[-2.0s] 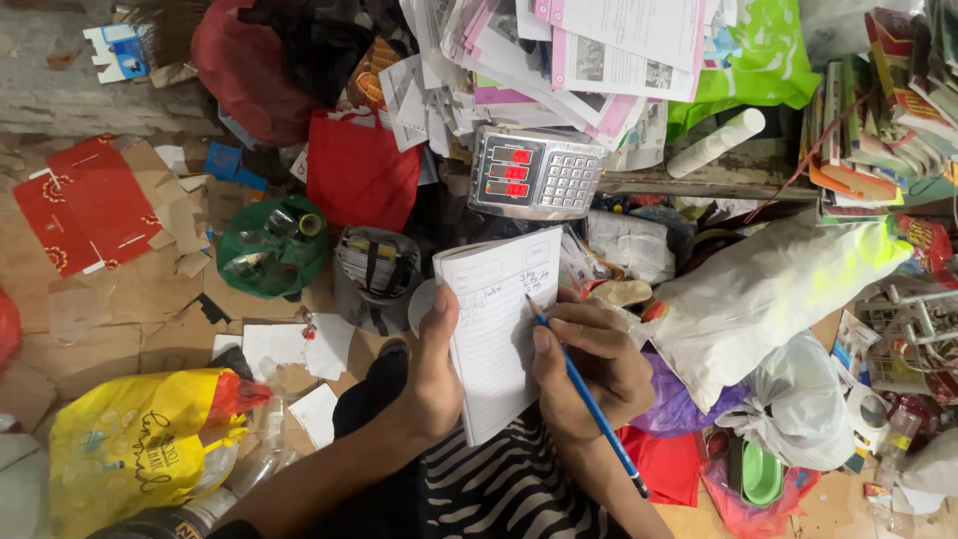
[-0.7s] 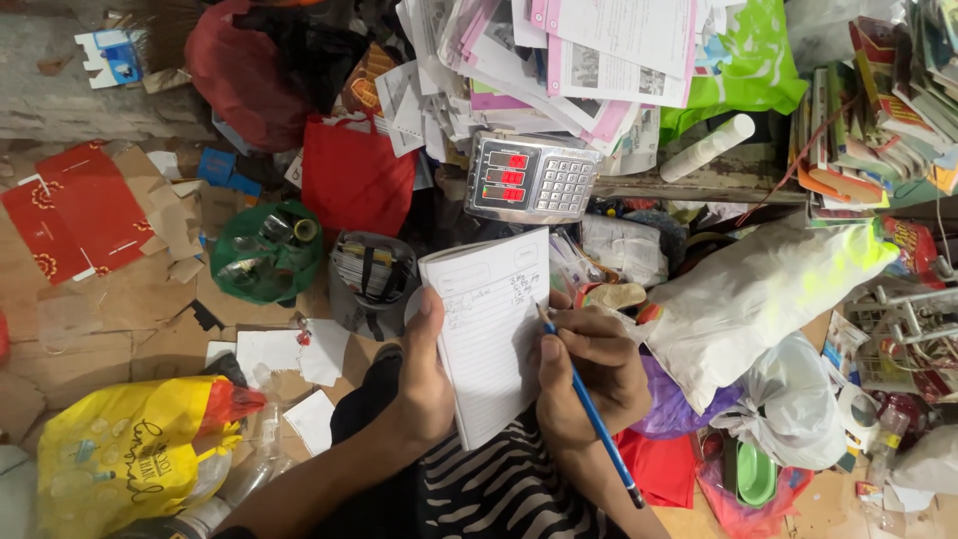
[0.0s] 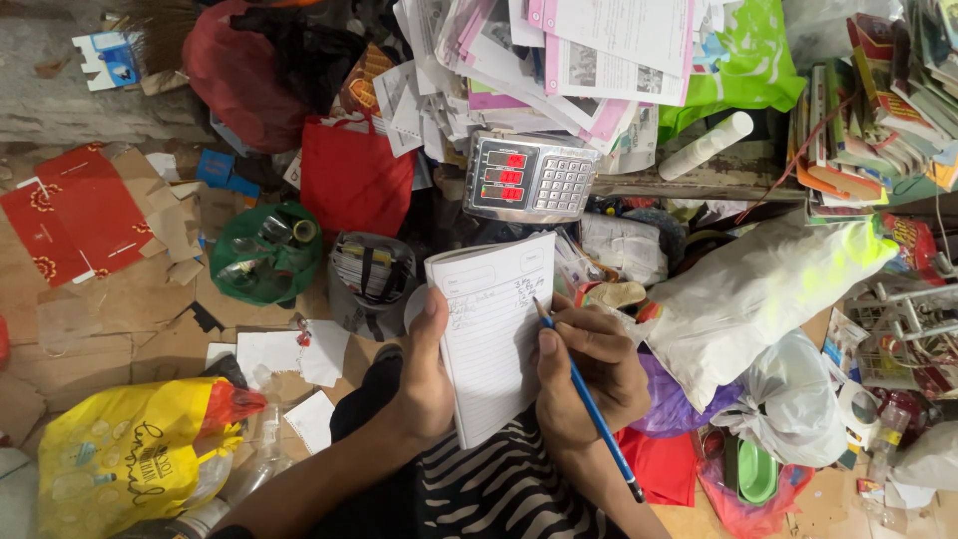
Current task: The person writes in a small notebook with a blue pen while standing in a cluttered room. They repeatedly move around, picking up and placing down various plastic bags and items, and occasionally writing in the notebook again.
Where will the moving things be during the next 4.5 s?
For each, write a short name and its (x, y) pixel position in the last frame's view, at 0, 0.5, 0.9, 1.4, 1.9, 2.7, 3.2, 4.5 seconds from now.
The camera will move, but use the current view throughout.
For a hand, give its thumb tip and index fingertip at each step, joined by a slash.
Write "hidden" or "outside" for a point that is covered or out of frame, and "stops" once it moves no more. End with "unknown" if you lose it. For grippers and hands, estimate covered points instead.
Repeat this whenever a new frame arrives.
small white notebook: (493, 338) (488, 335) (489, 336) (489, 337) (497, 340) (534, 345) (514, 393) (510, 333)
blue pen: (588, 401) (582, 399) (585, 406) (586, 401) (640, 414) (606, 371) (553, 380) (509, 338)
left hand: (430, 298)/(496, 287) (430, 293)/(506, 279) (423, 295)/(532, 282) (430, 299)/(508, 284) (424, 284)/(534, 276) (526, 312)/(543, 316) (512, 382)/(509, 384) (519, 335)/(507, 332)
right hand: (551, 331)/(567, 333) (545, 325)/(557, 329) (543, 333)/(559, 337) (548, 330)/(563, 331) (610, 348)/(606, 350) (552, 376)/(542, 361) (532, 403)/(519, 396) (508, 348)/(506, 337)

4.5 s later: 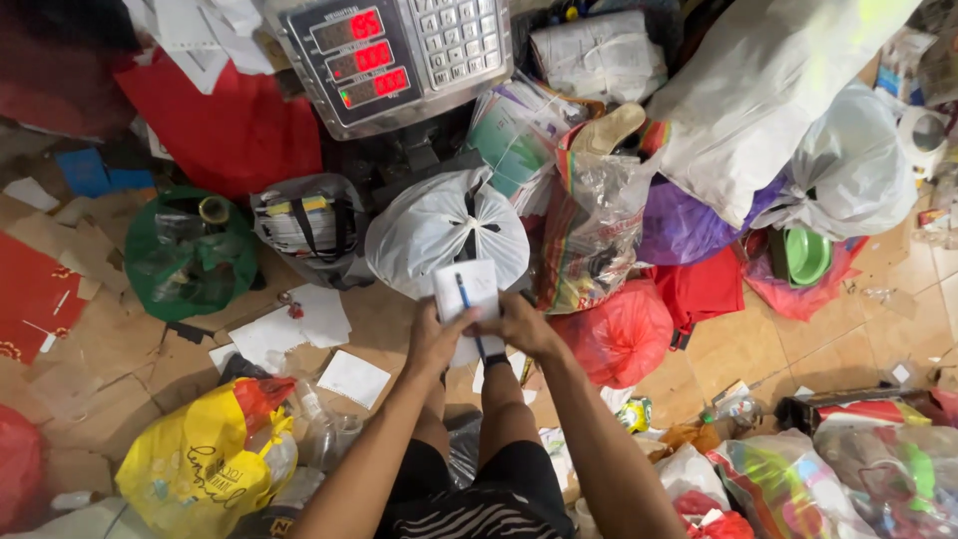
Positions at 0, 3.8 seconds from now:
small white notebook: (469, 307) outside
blue pen: (470, 314) outside
knotted white plastic bag with black contents: (446, 234) outside
left hand: (479, 310)/(468, 302) (627, 207)/(622, 213)
right hand: (471, 332)/(468, 311) outside

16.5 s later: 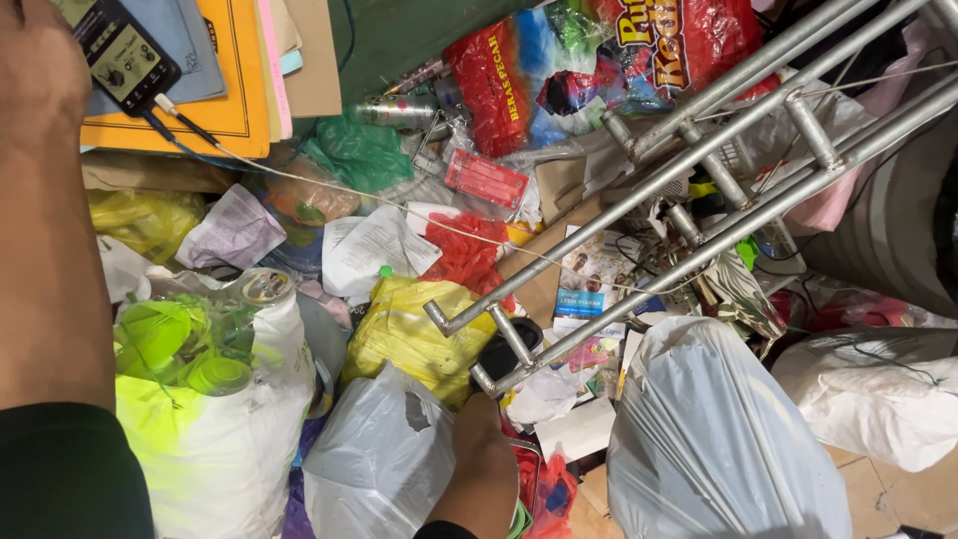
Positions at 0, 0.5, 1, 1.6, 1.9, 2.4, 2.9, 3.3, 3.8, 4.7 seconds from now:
small white notebook: hidden hidden (911, 535) (860, 458) (745, 440) (711, 383) (694, 328) (639, 313) (655, 317) (669, 327)
blue pen: hidden hidden outside (859, 465) (745, 448) (713, 385) (695, 331) (641, 315) (656, 320) (675, 326)
knotted white plastic bag with black contents: hidden hidden outside (904, 407) (795, 341) (726, 284) (687, 272) (686, 247) (523, 246) (523, 246)
left hand: (25, 10)/(52, 17) (7, 88)/(19, 101) (685, 400)/(662, 325) (697, 344)/(662, 301) (660, 320)/(628, 307) (623, 295)/(599, 297) (590, 310)/(566, 303) (602, 322)/(596, 301) (587, 318)/(581, 303) (563, 280)/(560, 275)

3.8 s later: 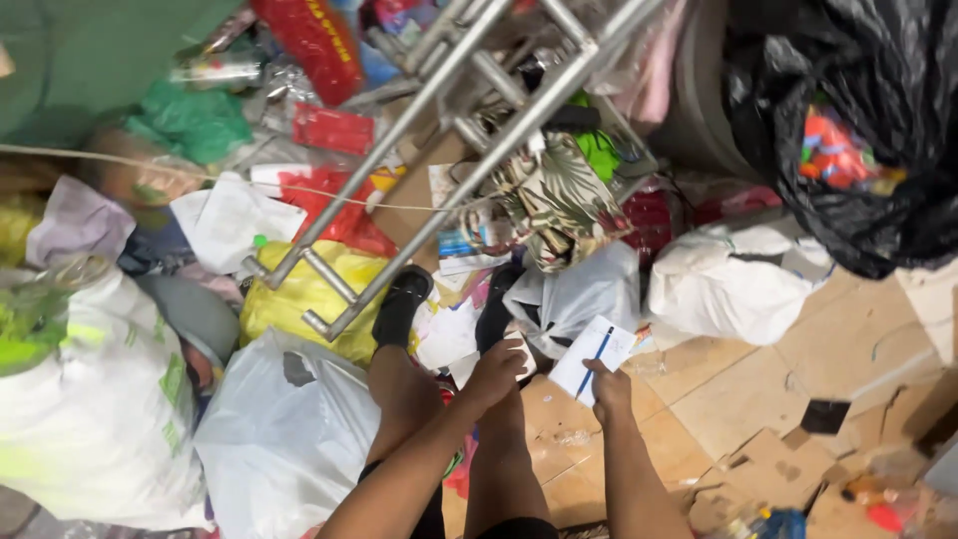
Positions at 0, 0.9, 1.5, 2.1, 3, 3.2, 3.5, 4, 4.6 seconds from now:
small white notebook: (593, 359) (572, 367) (516, 316) (445, 352) (473, 366) (475, 368) (473, 365) (492, 378) outside
blue pen: (594, 362) (577, 365) (497, 288) (273, 287) (412, 91) (427, 117) (449, 122) (432, 116) (155, 441)
white plastic bag with green contents: (284, 434) (284, 434) (284, 434) (284, 434) (346, 216) (353, 242) (398, 197) (398, 220) outside
left hand: (523, 358)/(523, 344) (478, 320)/(484, 315) (485, 313)/(503, 305) (429, 368)/(430, 347) (456, 386)/(462, 365) (450, 385)/(453, 359) (451, 381)/(453, 355) (474, 398)/(469, 373) outside
right hand: (587, 363)/(587, 359) (572, 380)/(570, 365) (511, 293)/(511, 290) (315, 311)/(268, 291) (423, 115)/(425, 105) (416, 143)/(416, 141) (433, 143)/(447, 145) (423, 130)/(435, 122) (142, 461)/(159, 450)

